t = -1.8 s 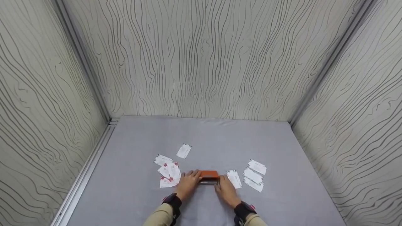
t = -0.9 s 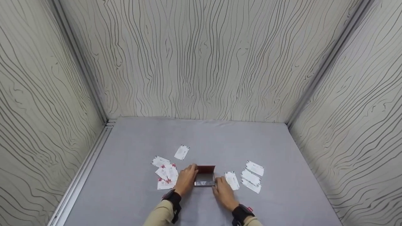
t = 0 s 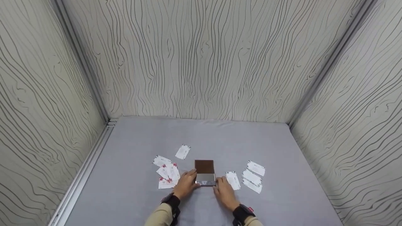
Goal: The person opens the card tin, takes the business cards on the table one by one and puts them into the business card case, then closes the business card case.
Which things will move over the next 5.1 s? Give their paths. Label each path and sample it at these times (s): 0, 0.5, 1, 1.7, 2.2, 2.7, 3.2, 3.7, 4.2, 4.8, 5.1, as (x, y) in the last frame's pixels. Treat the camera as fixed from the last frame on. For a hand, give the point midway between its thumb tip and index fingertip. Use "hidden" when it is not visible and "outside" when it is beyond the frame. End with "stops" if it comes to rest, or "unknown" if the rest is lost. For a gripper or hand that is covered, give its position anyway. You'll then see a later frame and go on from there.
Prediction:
white business card: (233, 181) (233, 181) (233, 181) (233, 181) (231, 180) (231, 180) (231, 180) (229, 179) (222, 173) (210, 168) (205, 171)
right hand: (220, 189) (220, 189) (220, 189) (231, 186) (237, 188) (239, 189) (239, 190) (238, 182) (232, 176) (220, 172) (215, 173)

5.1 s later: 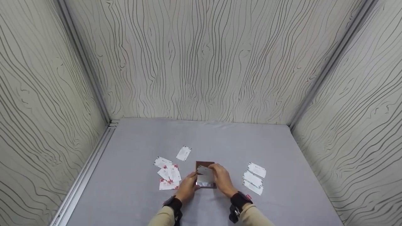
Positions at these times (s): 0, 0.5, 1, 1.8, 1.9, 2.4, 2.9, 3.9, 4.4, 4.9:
right hand: (216, 174) (216, 176) (216, 179) (212, 183) (212, 183) (213, 185) (213, 185) (221, 184) (228, 184) (242, 183)

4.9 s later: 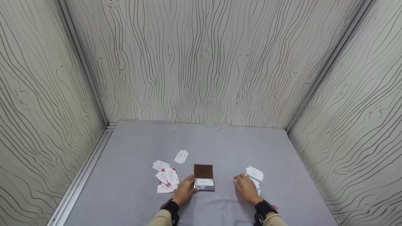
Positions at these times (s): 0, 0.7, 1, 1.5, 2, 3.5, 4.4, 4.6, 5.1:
white business card: (257, 188) (257, 188) (247, 184) (246, 184) (246, 185) (240, 188) stops
right hand: (240, 186) (256, 189) (257, 192) (256, 193) (255, 193) (249, 197) (242, 193) (242, 195) (245, 189)

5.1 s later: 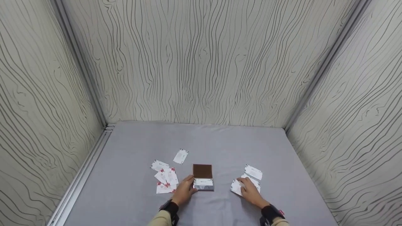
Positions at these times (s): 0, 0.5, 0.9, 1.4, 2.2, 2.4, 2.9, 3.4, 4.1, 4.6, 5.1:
white business card: (237, 188) (233, 184) (225, 182) (217, 177) (208, 177) (206, 178) (204, 179) stops
right hand: (244, 188) (239, 186) (231, 183) (226, 178) (218, 179) (217, 180) (214, 181) (215, 182) (213, 184) (211, 187) (211, 188)

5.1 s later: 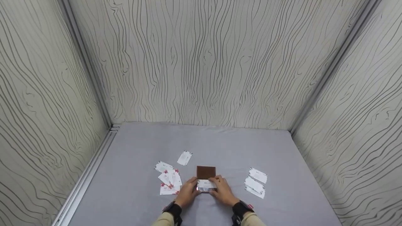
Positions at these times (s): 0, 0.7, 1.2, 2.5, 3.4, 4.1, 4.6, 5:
right hand: (214, 191) (214, 191) (215, 191) (217, 190) (243, 191) (258, 192) (259, 194) (258, 196)

